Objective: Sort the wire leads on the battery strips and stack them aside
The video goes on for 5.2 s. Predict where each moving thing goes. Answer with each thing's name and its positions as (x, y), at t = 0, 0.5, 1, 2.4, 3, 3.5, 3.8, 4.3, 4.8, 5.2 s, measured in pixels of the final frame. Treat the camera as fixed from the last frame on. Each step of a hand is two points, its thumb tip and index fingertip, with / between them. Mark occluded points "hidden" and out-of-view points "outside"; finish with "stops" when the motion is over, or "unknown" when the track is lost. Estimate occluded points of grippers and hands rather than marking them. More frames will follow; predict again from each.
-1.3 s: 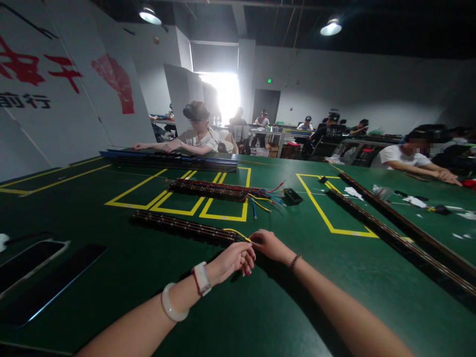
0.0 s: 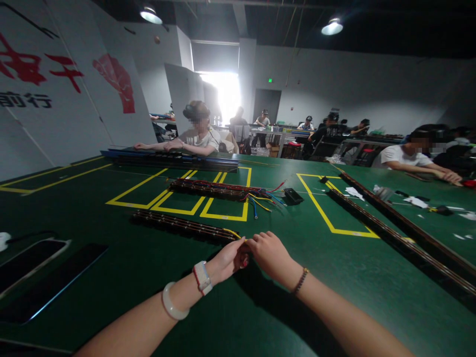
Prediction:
short battery strip with yellow leads: (185, 226) (185, 226) (185, 227) (185, 227) (185, 227) (188, 226) (185, 223) (200, 208) (212, 200) (207, 200)
left hand: (247, 238)/(249, 245) (250, 240)/(253, 247) (249, 240)/(252, 247) (241, 249)/(240, 252) (253, 253)/(247, 258) (260, 267)/(252, 272) stops
right hand: (253, 250)/(248, 247) (257, 242)/(249, 238) (255, 243)/(250, 240) (249, 245)/(247, 242) (259, 232)/(254, 232) (233, 245)/(236, 230) (229, 239)/(234, 229) (241, 213)/(246, 207) (253, 208)/(256, 197) (344, 221)/(351, 214)

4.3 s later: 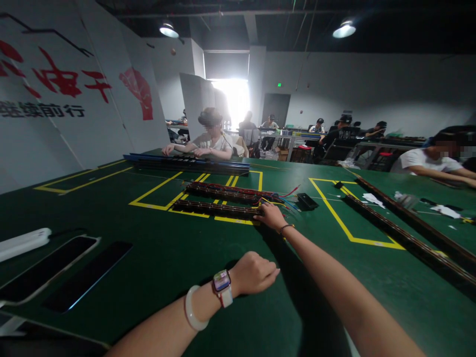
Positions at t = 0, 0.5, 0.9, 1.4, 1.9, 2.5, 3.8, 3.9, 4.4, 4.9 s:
short battery strip with yellow leads: (216, 210) (227, 203) (223, 203) stops
long battery strip with red and blue leads: (415, 247) (415, 247) (415, 247) (430, 251) (434, 246) (446, 204) (197, 225) (197, 224) (199, 230) (206, 227)
left hand: (277, 272)/(269, 278) (277, 272)/(268, 279) (277, 271)/(268, 279) (277, 270)/(268, 276) (277, 271)/(268, 278) (278, 275)/(269, 280) outside/(279, 351) outside/(281, 347) (284, 277)/(275, 288) (279, 249)/(284, 268)
right hand: (255, 217)/(260, 211) (267, 212)/(270, 201) (364, 229)/(372, 221) (457, 274)/(475, 286) (456, 275)/outside (474, 227)/outside (204, 230)/(216, 225) (207, 232)/(216, 223) (279, 261)/(282, 244) (273, 251)/(275, 251)

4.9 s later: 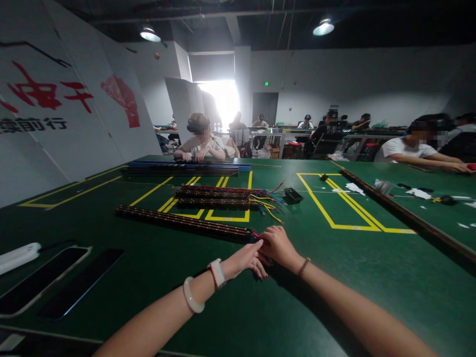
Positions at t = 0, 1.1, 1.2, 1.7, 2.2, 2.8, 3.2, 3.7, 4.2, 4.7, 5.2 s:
left hand: (263, 240)/(268, 257) (256, 237)/(261, 253) (257, 237)/(261, 253) (258, 239)/(261, 254) (260, 245)/(261, 261) (260, 251)/(253, 263) (259, 243)/(255, 262) (257, 241)/(260, 255) (256, 239)/(258, 252) (258, 242)/(260, 258) (260, 245)/(262, 259)
right hand: (259, 243)/(261, 243) (259, 247)/(265, 254) (261, 247)/(267, 253) (262, 236)/(267, 238) (261, 238)/(263, 236) (260, 242)/(259, 236) (255, 260)/(256, 233) (262, 246)/(258, 242) (257, 256)/(253, 247) (264, 246)/(258, 244) (264, 239)/(257, 234)

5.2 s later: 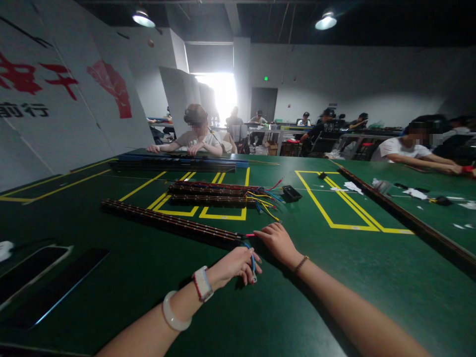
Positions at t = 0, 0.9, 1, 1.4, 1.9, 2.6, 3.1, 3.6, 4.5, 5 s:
left hand: (257, 247)/(259, 261) (251, 244)/(247, 265) (249, 241)/(245, 263) (254, 242)/(251, 266) (253, 243)/(253, 253) (253, 238)/(258, 253) (253, 241)/(254, 253) (252, 244)/(256, 255) (257, 247)/(255, 264) (254, 246)/(251, 260)
right hand: (261, 239)/(253, 234) (254, 250)/(249, 231) (248, 265)/(247, 234) (257, 261)/(250, 245) (258, 257)/(250, 244) (256, 261)/(246, 247) (257, 251)/(252, 253) (261, 237)/(254, 234) (257, 244)/(252, 233) (250, 267)/(250, 251)

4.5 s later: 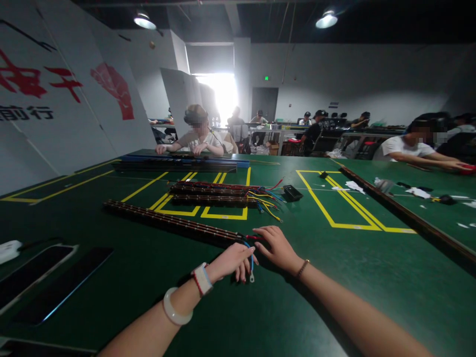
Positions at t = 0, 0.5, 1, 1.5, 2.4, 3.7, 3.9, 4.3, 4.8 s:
right hand: (258, 244)/(253, 232) (252, 266)/(251, 250) (265, 252)/(250, 246) (262, 254)/(254, 232) (252, 260)/(254, 252) (261, 241)/(254, 234) (260, 243)/(251, 235) (244, 272)/(242, 241) (253, 259)/(252, 236)

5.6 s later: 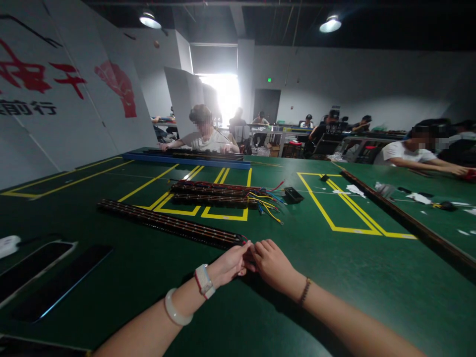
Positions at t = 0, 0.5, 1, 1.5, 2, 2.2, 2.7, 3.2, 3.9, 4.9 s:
left hand: (253, 240)/(254, 254) (255, 244)/(259, 258) (256, 246)/(259, 259) (256, 246)/(260, 260) (257, 251)/(254, 269) (255, 248)/(250, 269) (253, 244)/(251, 262) (252, 243)/(252, 268) (253, 241)/(258, 252) (252, 242)/(259, 257)
right hand: (253, 262)/(251, 256) (262, 243)/(253, 236) (259, 244)/(251, 236) (259, 241)/(252, 234) (258, 245)/(252, 238) (250, 268)/(250, 250) (258, 259)/(249, 251) (260, 257)/(250, 248) (256, 252)/(254, 252) (262, 236)/(262, 236)

